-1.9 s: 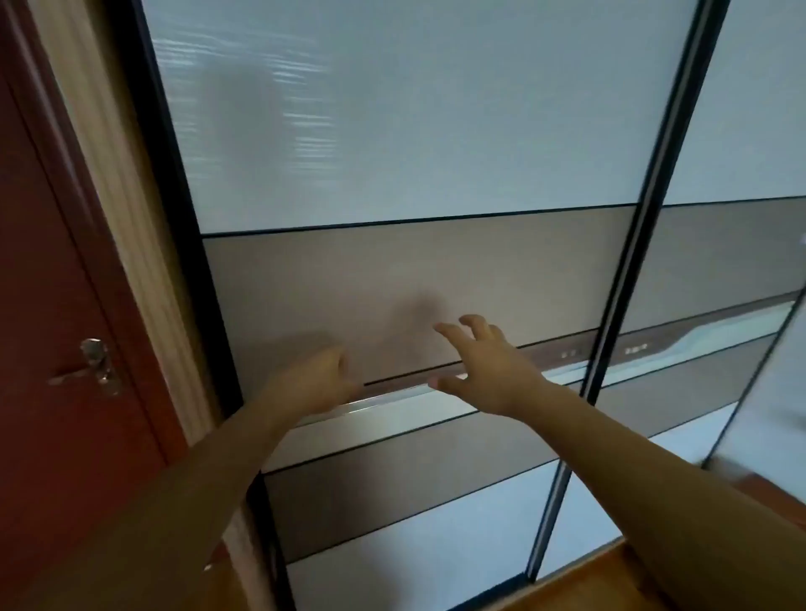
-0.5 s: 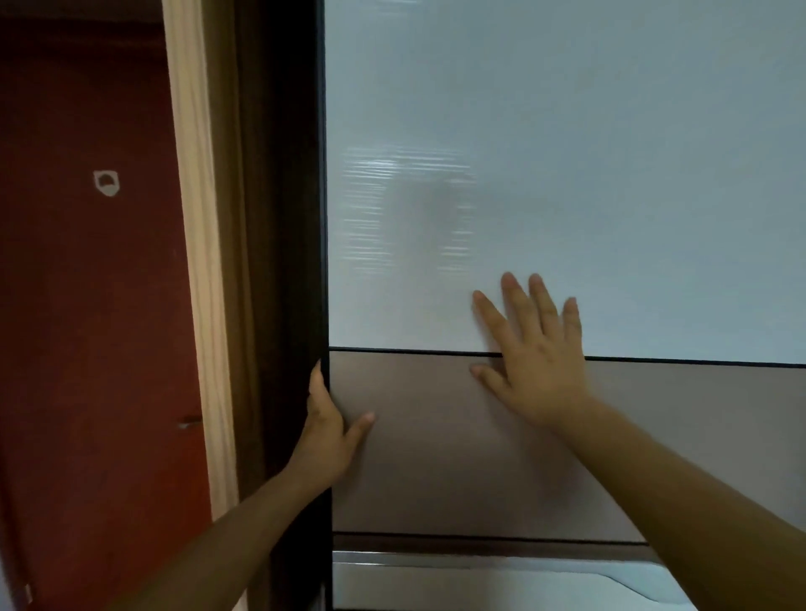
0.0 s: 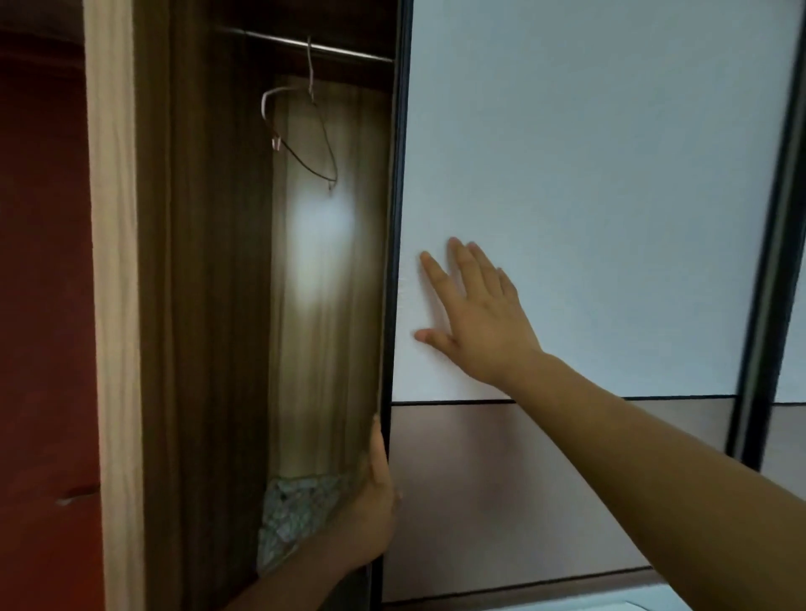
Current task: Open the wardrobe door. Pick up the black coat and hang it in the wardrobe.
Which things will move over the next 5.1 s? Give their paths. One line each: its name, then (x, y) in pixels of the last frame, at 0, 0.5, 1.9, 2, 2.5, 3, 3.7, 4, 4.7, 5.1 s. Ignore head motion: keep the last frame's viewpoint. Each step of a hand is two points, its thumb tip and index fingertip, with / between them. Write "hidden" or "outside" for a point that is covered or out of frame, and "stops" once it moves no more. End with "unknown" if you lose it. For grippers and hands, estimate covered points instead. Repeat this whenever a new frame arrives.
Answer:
white and taupe sliding wardrobe door: (579, 302) (637, 305) (750, 332) (750, 333) (743, 339) (743, 339) (743, 339) hidden hidden hidden
right hand: (418, 326)/(432, 250) (513, 318)/(521, 252) (724, 330)/(728, 278) (725, 334)/(729, 282) (708, 401)/(706, 386) (754, 598)/(759, 571) unknown

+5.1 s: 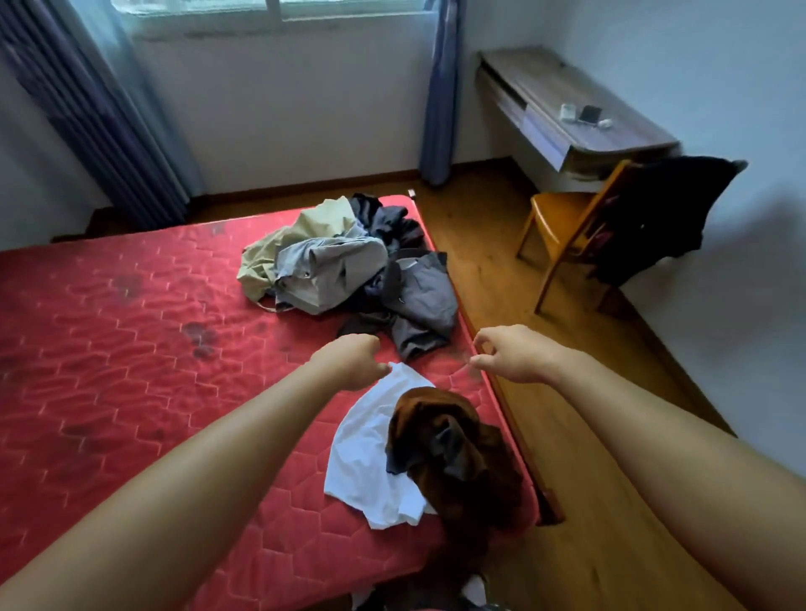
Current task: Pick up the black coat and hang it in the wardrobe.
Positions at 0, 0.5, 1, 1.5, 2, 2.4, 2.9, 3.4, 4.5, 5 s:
black coat: (667, 214) (667, 214) (667, 214) (667, 214) (667, 214) (654, 219) (636, 234) (656, 213) (663, 192) (621, 212)
left hand: (390, 366)/(372, 356) (569, 348)/(547, 339) (773, 328)/(745, 305) (760, 233)/(738, 225) (725, 178)/(710, 176) (705, 158)/(687, 157) (674, 164)/(665, 161) (721, 116)/(696, 141) (746, 91)/(760, 73) (656, 141)/(663, 133)
right hand: (468, 359)/(475, 348) (662, 359)/(658, 340) outside outside (781, 177)/(775, 180) (749, 153)/(741, 152) (710, 157)/(710, 157) (726, 109)/(723, 118) (746, 35)/(735, 68) (723, 80)/(731, 80)

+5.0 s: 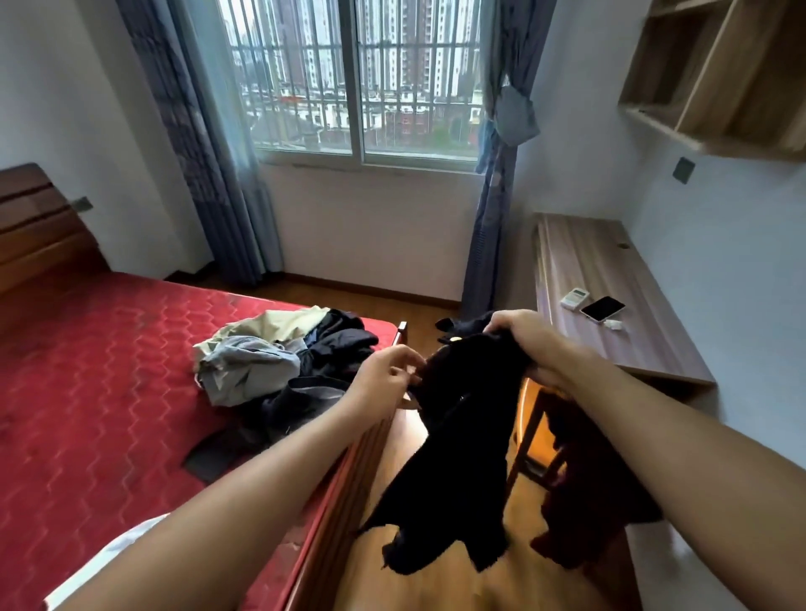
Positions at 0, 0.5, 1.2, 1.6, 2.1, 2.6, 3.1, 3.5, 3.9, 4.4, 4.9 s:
black coat: (460, 447) (463, 414) (453, 437) (439, 434) (457, 421) (466, 421) (461, 392) (426, 372) (379, 375) (277, 470) outside
left hand: (403, 376)/(420, 370) (428, 371)/(407, 330) (446, 316)/(446, 315) (438, 358)/(414, 315) (443, 351)/(434, 301) (411, 304)/(410, 292) (367, 345)/(373, 335) (325, 288)/(316, 292) (298, 228)/(285, 217) (44, 483)/(68, 341) unknown
right hand: (485, 331)/(483, 336) (493, 236)/(492, 264) (470, 320)/(468, 336) (443, 261)/(448, 289) (427, 214)/(466, 224) (477, 317)/(496, 256) (543, 215)/(527, 203) (505, 228)/(496, 201) (462, 226)/(455, 217) (303, 265)/(287, 266) outside

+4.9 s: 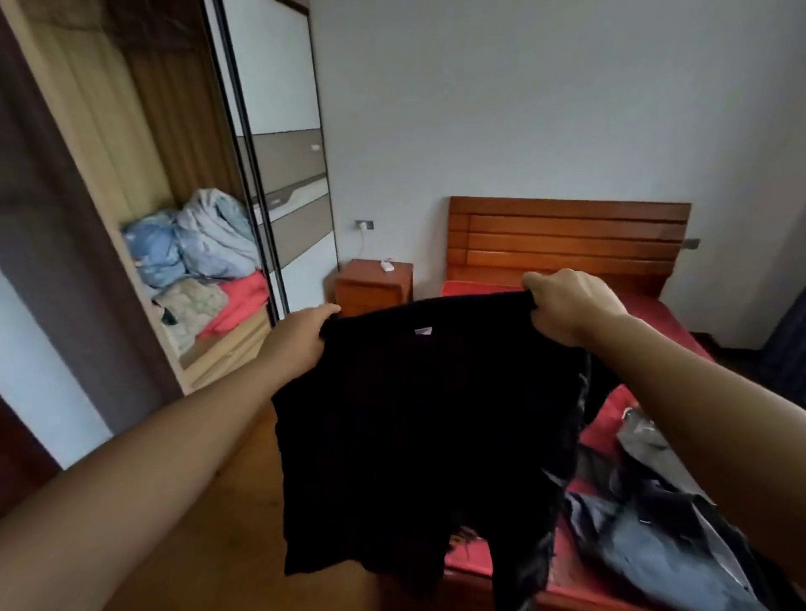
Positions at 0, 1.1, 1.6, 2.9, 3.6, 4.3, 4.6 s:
black coat: (428, 435) (163, 322) (212, 244) (190, 185) (141, 139) (113, 148) (129, 201)
left hand: (317, 337)/(337, 308) (113, 240)/(83, 244) (157, 198)/(143, 206) (132, 156)/(122, 168) (65, 110)/(57, 122) (29, 120)/(21, 133) (58, 193)/(55, 199)
right hand: (538, 307)/(540, 301) (214, 230)/(255, 232) (228, 187)/(254, 193) (179, 150)/(198, 162) (105, 101)/(120, 116) (80, 109)/(86, 120) (106, 174)/(116, 189)

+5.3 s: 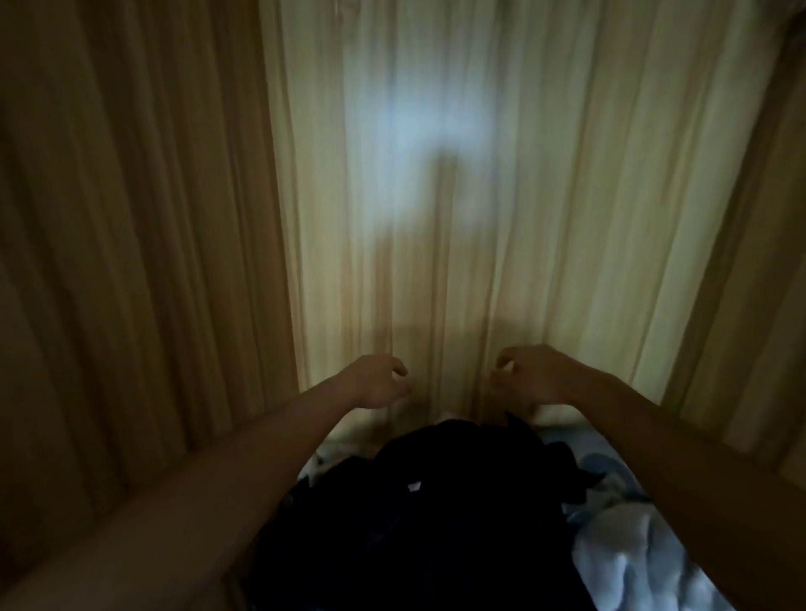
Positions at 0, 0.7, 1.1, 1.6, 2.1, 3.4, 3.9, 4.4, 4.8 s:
black coat: (428, 523) hidden hidden hidden hidden (449, 589) (461, 526) (473, 539) (494, 523)
blue wire hanger: outside outside outside outside (525, 45) (350, 430) (359, 338) (394, 348) (433, 313)
left hand: (412, 386)/(404, 373) (475, 62)/(455, 55) (461, 47)/(443, 38) (414, 7)/(431, 17) outside (369, 393)/(377, 410) (365, 295)/(376, 313) (411, 297)/(405, 306) (399, 418)/(405, 406)
right hand: (482, 375)/(495, 381) outside/(639, 26) outside outside outside (521, 404)/(518, 406) (462, 286)/(478, 271) (439, 348)/(451, 307) (465, 307)/(494, 282)

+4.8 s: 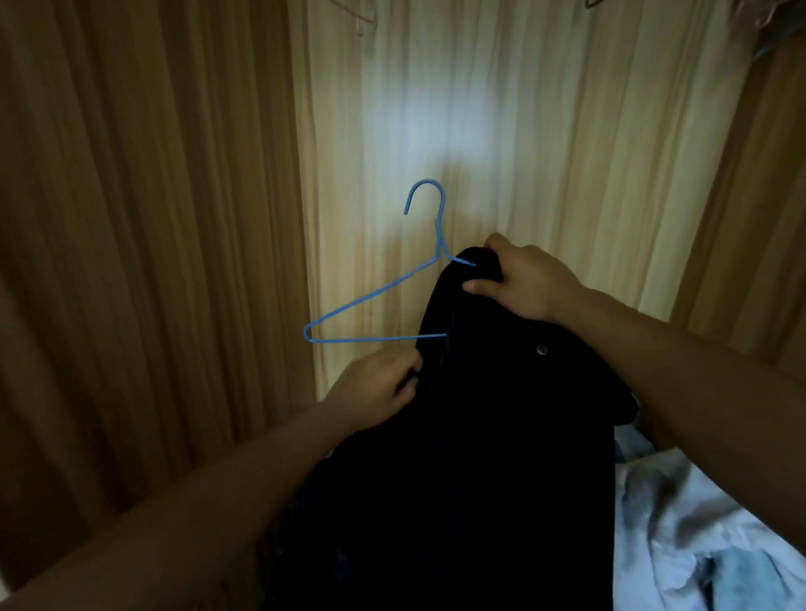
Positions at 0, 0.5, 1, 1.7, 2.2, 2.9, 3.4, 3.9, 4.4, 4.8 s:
black coat: (485, 454) (503, 441) (496, 430) (519, 309) (533, 230) (576, 115) (688, 25) (674, 44) (670, 61) (644, 102)
blue wire hanger: (438, 296) (469, 277) (514, 279) (547, 129) (533, 29) outside outside outside outside outside
left hand: (408, 379)/(413, 369) (412, 404)/(418, 369) (377, 289)/(376, 290) (522, 121)/(491, 117) (498, 70)/(473, 59) outside outside outside outside (528, 101)/(536, 81)
right hand: (465, 283)/(491, 264) (496, 259)/(519, 248) (551, 261)/(580, 241) (599, 104)/(640, 92) outside outside outside outside outside (576, 120)/(580, 118)

